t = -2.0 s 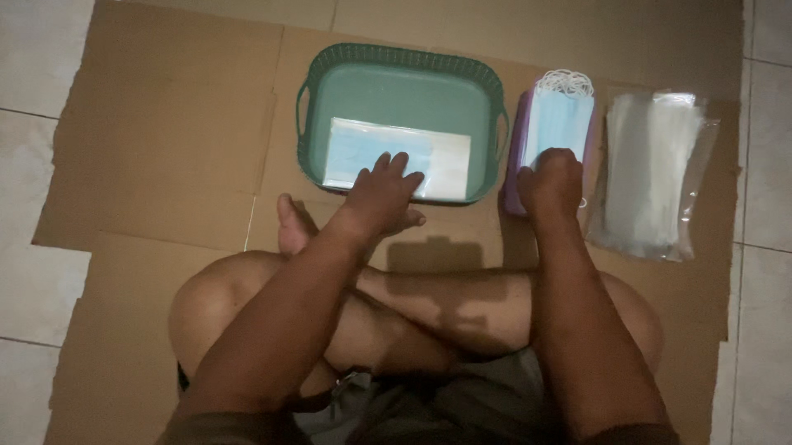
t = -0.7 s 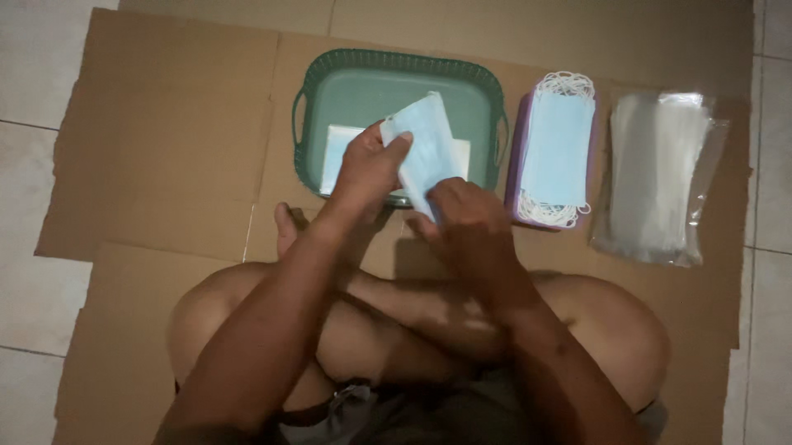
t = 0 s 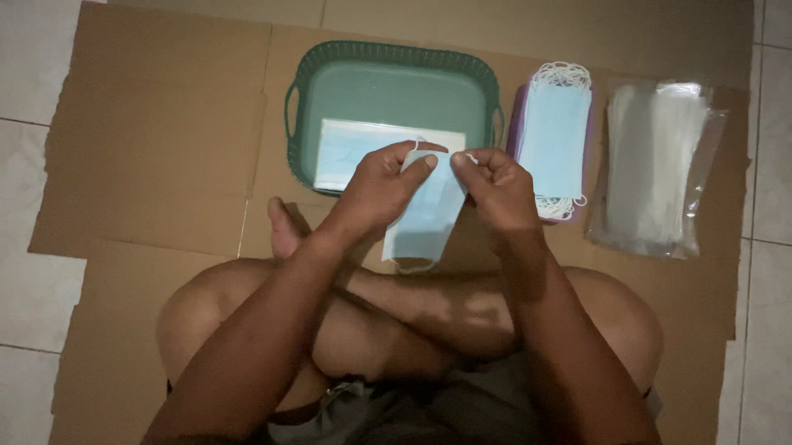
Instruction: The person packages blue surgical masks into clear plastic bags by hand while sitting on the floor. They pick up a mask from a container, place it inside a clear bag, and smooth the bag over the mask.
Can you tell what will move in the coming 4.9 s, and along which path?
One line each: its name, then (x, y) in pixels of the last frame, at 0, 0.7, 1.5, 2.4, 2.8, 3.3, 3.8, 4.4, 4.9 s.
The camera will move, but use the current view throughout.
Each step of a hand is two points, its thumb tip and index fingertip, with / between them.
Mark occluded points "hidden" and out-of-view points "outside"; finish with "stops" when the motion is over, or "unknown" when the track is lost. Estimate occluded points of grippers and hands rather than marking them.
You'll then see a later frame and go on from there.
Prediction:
blue surgical mask: (426, 208) (438, 210) (425, 187) (447, 190) (445, 208) (436, 196) (413, 183) (394, 149) (427, 206)
left hand: (436, 154)/(448, 152) (431, 148)/(449, 166) (401, 128)/(397, 134) (438, 162)/(439, 154) (441, 161)/(447, 166) (421, 149)/(426, 160) (396, 130)/(387, 136) (418, 141)/(407, 131) (430, 156)/(429, 156)
right hand: (449, 153)/(450, 159) (467, 148)/(463, 174) (461, 181)/(457, 183) (472, 154)/(470, 143) (459, 170)/(461, 175) (465, 163)/(461, 177) (455, 197)/(452, 202) (428, 180)/(441, 155) (449, 173)/(454, 162)

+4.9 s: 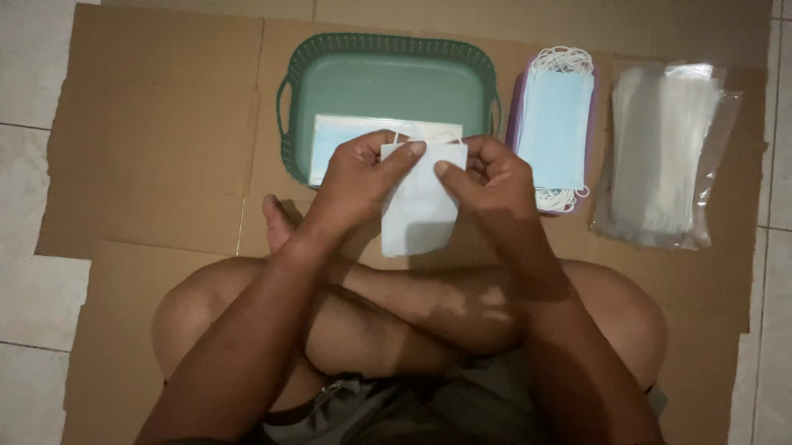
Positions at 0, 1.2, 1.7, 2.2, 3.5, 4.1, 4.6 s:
blue surgical mask: (421, 200) (423, 173) (437, 163) (427, 191) (400, 173) (384, 117) (395, 145)
left hand: (418, 149)/(419, 149) (397, 138)/(396, 121) (428, 188)/(409, 99) (436, 165)/(428, 146) (355, 103)/(360, 111) (381, 116)/(356, 93) (381, 122)/(382, 113)
right hand: (440, 165)/(446, 154) (459, 176)/(450, 176) (465, 161)/(465, 156) (449, 158)/(455, 139) (457, 196)/(453, 186) (406, 194)/(403, 189) (597, 171)/(620, 163)

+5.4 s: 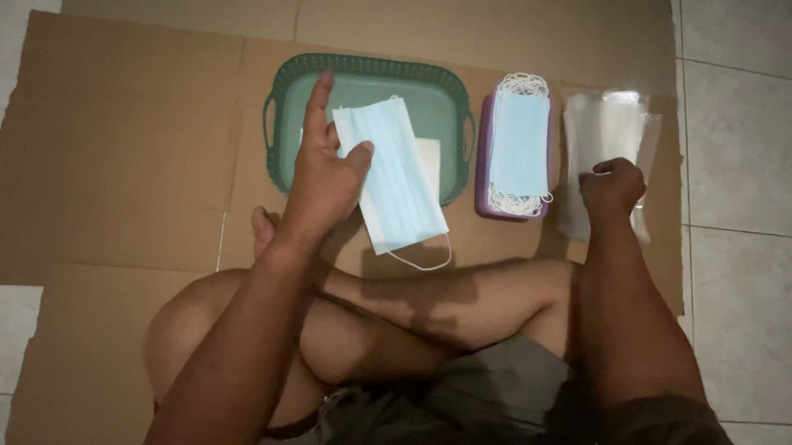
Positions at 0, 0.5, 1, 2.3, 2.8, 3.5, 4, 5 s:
blue surgical mask: (392, 176) (433, 205) (440, 207) (453, 194) (468, 223) (467, 201) (477, 228) (453, 209)
clear plastic bag: (606, 167) (521, 181) (418, 226) (420, 194) (448, 218) (431, 133) (440, 181) (392, 133)
left hand: (365, 145)/(327, 76) (408, 174)/(375, 73) (408, 158)/(400, 90) (396, 143)/(362, 116) (377, 157)/(375, 121) (419, 161)/(399, 143) (410, 145)/(432, 161) (372, 122)/(375, 132)
right hand: (585, 178)/(593, 174) (547, 166)/(531, 139) (443, 176)/(428, 182) (457, 165)/(453, 173) (462, 202)/(462, 206) (458, 156)/(441, 156) (472, 209)/(479, 215) (461, 167)/(458, 173)

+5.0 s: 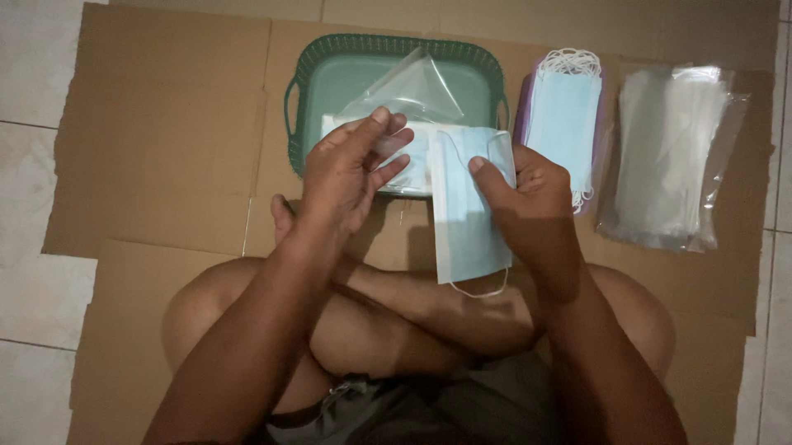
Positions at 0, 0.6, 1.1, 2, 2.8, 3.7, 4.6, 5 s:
blue surgical mask: (471, 205) (467, 202) (494, 193) (476, 193) (455, 218) (460, 205) (441, 199) (439, 172)
clear plastic bag: (406, 121) (418, 137) (420, 143) (418, 118) (423, 134) (425, 131) (370, 89) (382, 106)
left hand: (382, 110)/(387, 120) (408, 126)/(421, 128) (392, 114)/(409, 125) (429, 151)/(396, 81) (434, 178)/(427, 105) (437, 208)/(420, 91) (386, 135)/(352, 38) (414, 166)/(387, 59)
right hand: (481, 159)/(479, 164) (472, 156)/(466, 165) (502, 149)/(507, 156) (483, 152)/(467, 147) (468, 169)/(461, 158) (472, 173)/(475, 167) (462, 168)/(463, 171) (466, 171)/(459, 162)

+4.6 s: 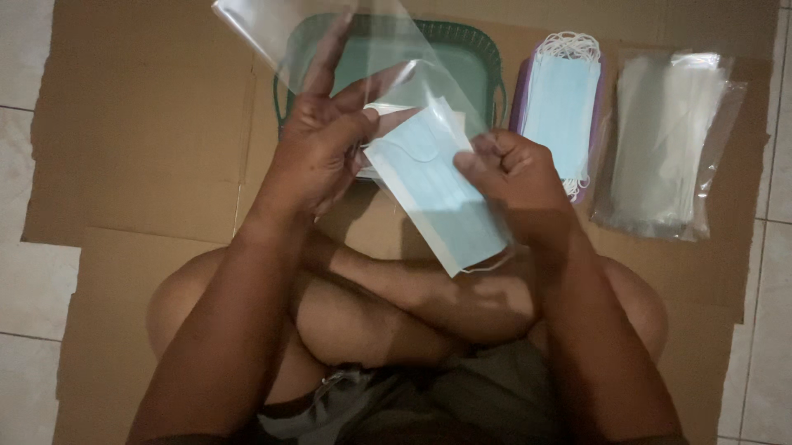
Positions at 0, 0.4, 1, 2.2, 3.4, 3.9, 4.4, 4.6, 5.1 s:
blue surgical mask: (438, 188) (436, 159) (429, 161) (438, 134) (388, 97) (390, 98) (395, 106) (401, 109) (393, 111)
clear plastic bag: (365, 72) (377, 90) (376, 97) (416, 113) (371, 80) (362, 72) (364, 81) (363, 83) (363, 95)
left hand: (382, 120)/(346, 16) (410, 153)/(383, 39) (398, 161)/(373, 28) (430, 155)/(376, 37) (433, 127)/(413, 137) (433, 121)/(426, 119) (445, 128)/(441, 158) (455, 134)/(429, 190) (456, 135)/(443, 149)
right hand: (460, 156)/(460, 159) (463, 159)/(457, 149) (464, 153)/(462, 168) (475, 135)/(481, 159) (470, 143)/(488, 133) (463, 151)/(459, 137) (463, 152)/(474, 142) (462, 150)/(474, 138) (462, 173)/(467, 117)

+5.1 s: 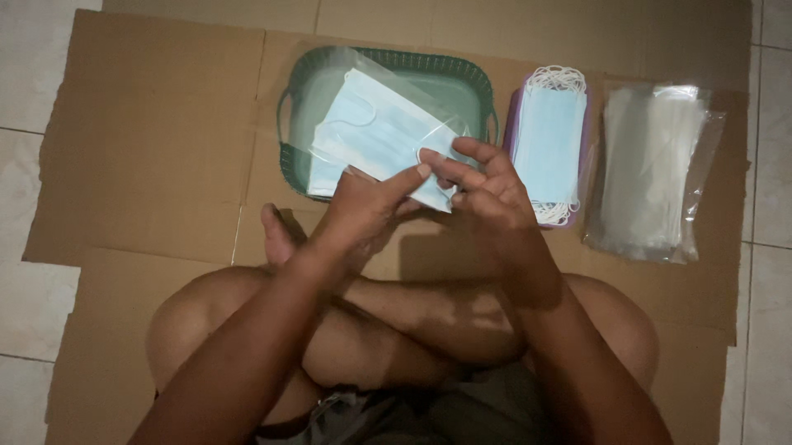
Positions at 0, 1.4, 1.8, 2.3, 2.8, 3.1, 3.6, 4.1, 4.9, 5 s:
blue surgical mask: (390, 138) (405, 154) (402, 149) (390, 142) (361, 127) (359, 121) (369, 112) (382, 114) (381, 104) (403, 107)
clear plastic bag: (361, 124) (374, 130) (385, 134) (381, 136) (348, 121) (354, 119) (378, 128) (390, 135) (392, 128) (405, 134)
left hand: (449, 162)/(437, 174) (334, 106)/(331, 81) (345, 101)/(353, 70) (360, 120)/(350, 91) (323, 107)/(327, 81) (347, 116)/(355, 92) (388, 134)/(387, 113) (395, 138)/(393, 112) (382, 142)/(385, 117) (401, 152)/(397, 124)
right hand: (455, 197)/(460, 144) (452, 176)/(450, 169) (435, 176)/(447, 170) (455, 175)/(502, 183) (427, 228)/(407, 186) (404, 234)/(389, 186) (397, 247)/(392, 177) (387, 238)/(395, 171) (465, 243)/(451, 228) (528, 165)/(529, 145)

